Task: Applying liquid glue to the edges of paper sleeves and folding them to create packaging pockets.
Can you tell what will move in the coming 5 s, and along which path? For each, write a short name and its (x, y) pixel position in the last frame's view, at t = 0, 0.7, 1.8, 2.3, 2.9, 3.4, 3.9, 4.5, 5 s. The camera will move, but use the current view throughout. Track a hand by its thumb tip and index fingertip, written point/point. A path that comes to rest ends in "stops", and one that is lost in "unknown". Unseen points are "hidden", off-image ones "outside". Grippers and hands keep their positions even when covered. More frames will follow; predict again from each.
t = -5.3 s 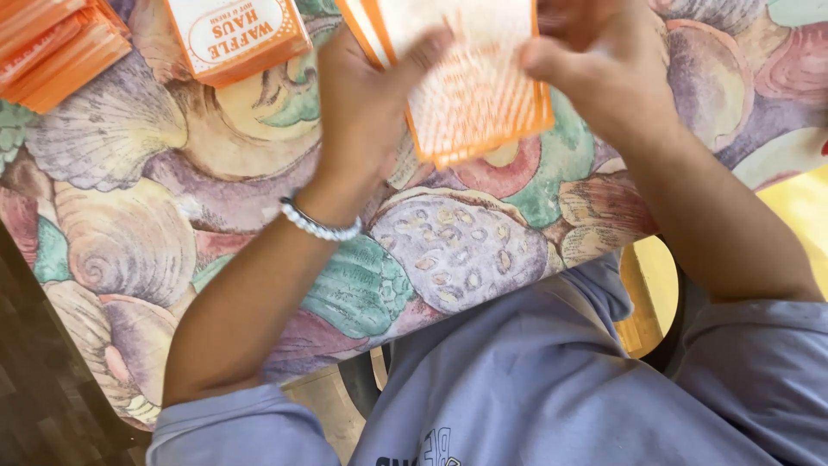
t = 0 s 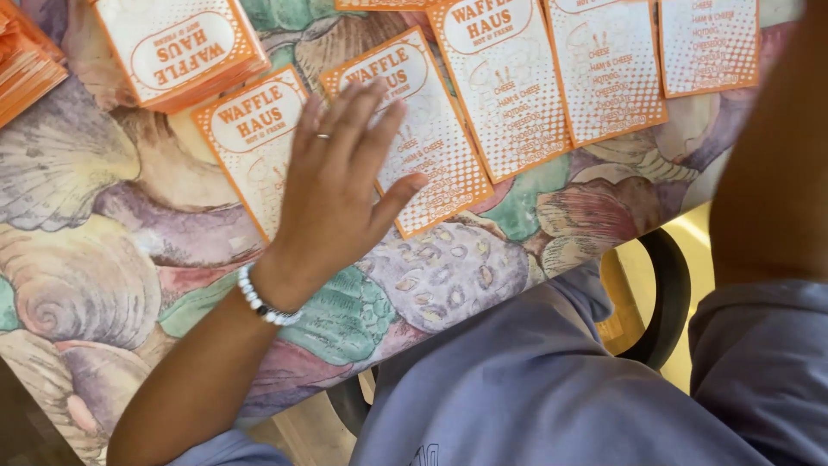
white glue bottle with red nozzle: hidden hidden outside outside outside (736, 199) (754, 206) (750, 231) (735, 226)
orange and white paper sleeve: (709, 28) (731, 40) outside (764, 134) (751, 174) (730, 199) (687, 171) (684, 149) (677, 148)
left hand: (427, 176)/(402, 103) (475, 213)/(469, 180) (591, 210)/(643, 168) (578, 227)/(618, 181) (575, 230)/(613, 196) (575, 231)/(601, 200) (575, 222)/(599, 195) (579, 218)/(603, 193) (583, 213)/(602, 190)

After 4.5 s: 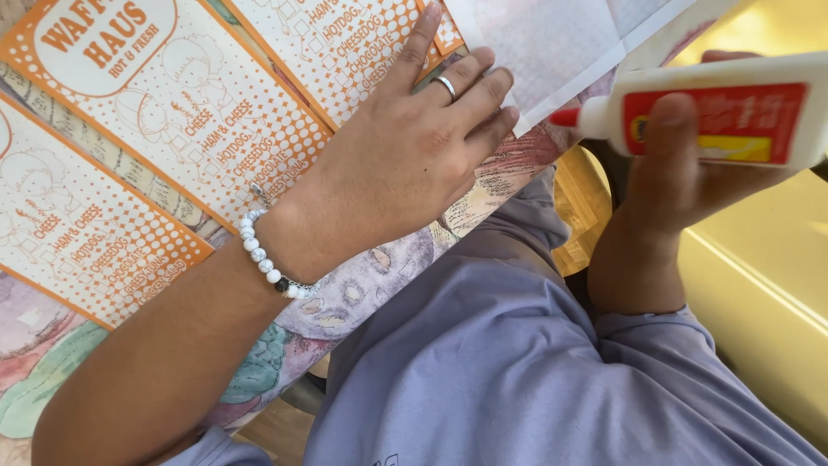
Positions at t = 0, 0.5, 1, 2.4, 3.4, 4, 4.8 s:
white glue bottle with red nozzle: (705, 114) (684, 113) (692, 97) (770, 56) (791, 105) (733, 138) (576, 184)
orange and white paper sleeve: (576, 32) (571, 34) (565, 34) (567, 41) (529, 43) (507, 45) (481, 64)
right hand: (673, 93)/(774, 86) (645, 87)/(701, 76) (679, 73)/(789, 69) (774, 26)/(818, 41) (790, 78)/outside (701, 116)/(770, 107) (527, 174)/(578, 149)

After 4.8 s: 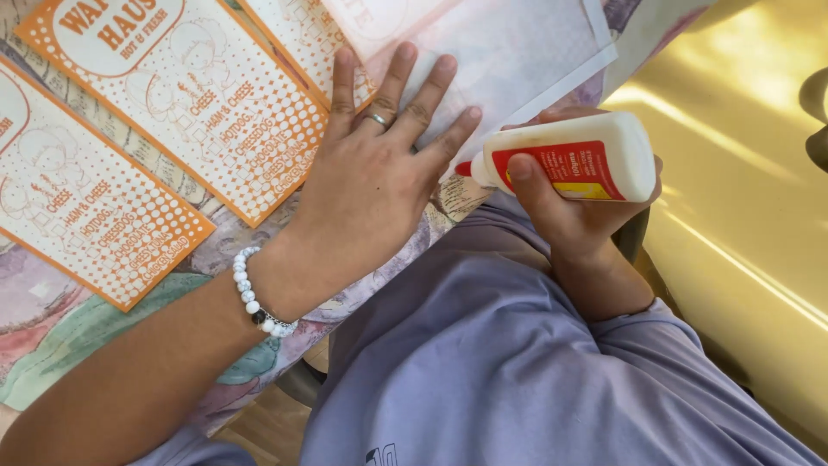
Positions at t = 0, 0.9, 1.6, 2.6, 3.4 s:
white glue bottle with red nozzle: (564, 159) (547, 173) (653, 123) (701, 77) (720, 47)
orange and white paper sleeve: (472, 45) (476, 62) (484, 68) stops
right hand: (518, 152)/(567, 127) (513, 152)/(553, 132) (620, 103)/(698, 109) (680, 53)/(722, 50) (749, 29)/(750, 52)

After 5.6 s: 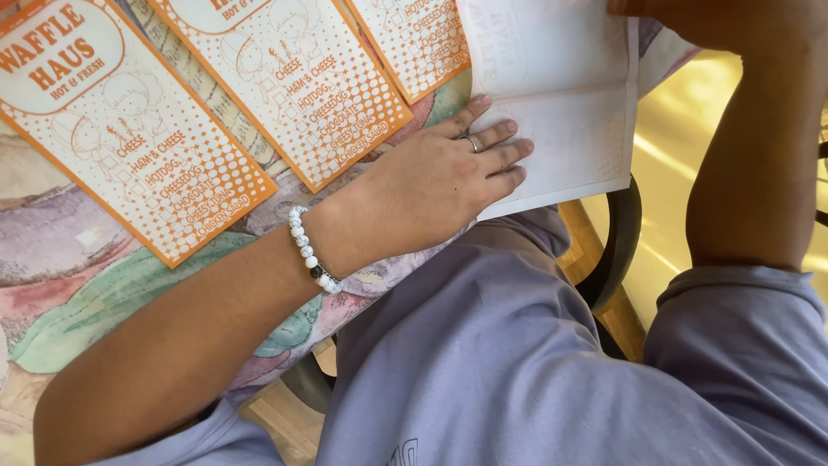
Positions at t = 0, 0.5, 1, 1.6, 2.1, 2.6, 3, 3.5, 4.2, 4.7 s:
orange and white paper sleeve: (550, 101) (554, 103) (561, 129) (571, 148) (571, 138) (638, 118) (634, 118) (631, 111) (625, 110) (626, 105)
left hand: (486, 192)/(518, 175) (484, 195)/(513, 177) (488, 202)/(515, 174) (487, 245)/(514, 221) unknown

